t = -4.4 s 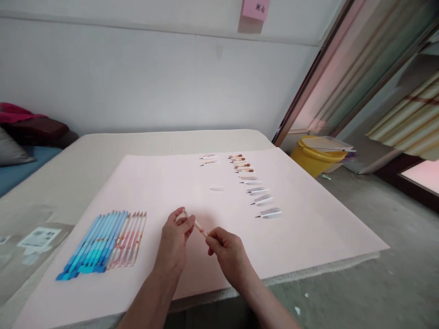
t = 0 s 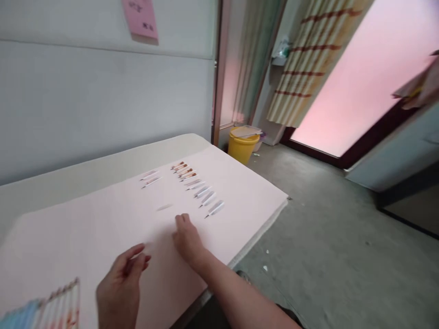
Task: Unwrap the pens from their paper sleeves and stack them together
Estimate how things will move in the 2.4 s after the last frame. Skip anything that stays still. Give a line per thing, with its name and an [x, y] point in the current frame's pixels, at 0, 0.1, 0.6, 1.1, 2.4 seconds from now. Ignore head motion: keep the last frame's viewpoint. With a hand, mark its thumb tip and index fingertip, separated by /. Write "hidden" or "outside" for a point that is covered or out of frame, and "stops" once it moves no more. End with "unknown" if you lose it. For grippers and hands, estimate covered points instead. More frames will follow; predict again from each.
small translucent sleeve: [165, 207] [165, 207] [162, 210] hidden [133, 267]
short white pen tip piece: [150, 182] [150, 182] [150, 182] [150, 182] [169, 233]
right hand: [179, 233]/[175, 225] [180, 229]/[176, 222] [168, 206]/[165, 207] [136, 255]/[139, 255] [169, 236]/[171, 234]

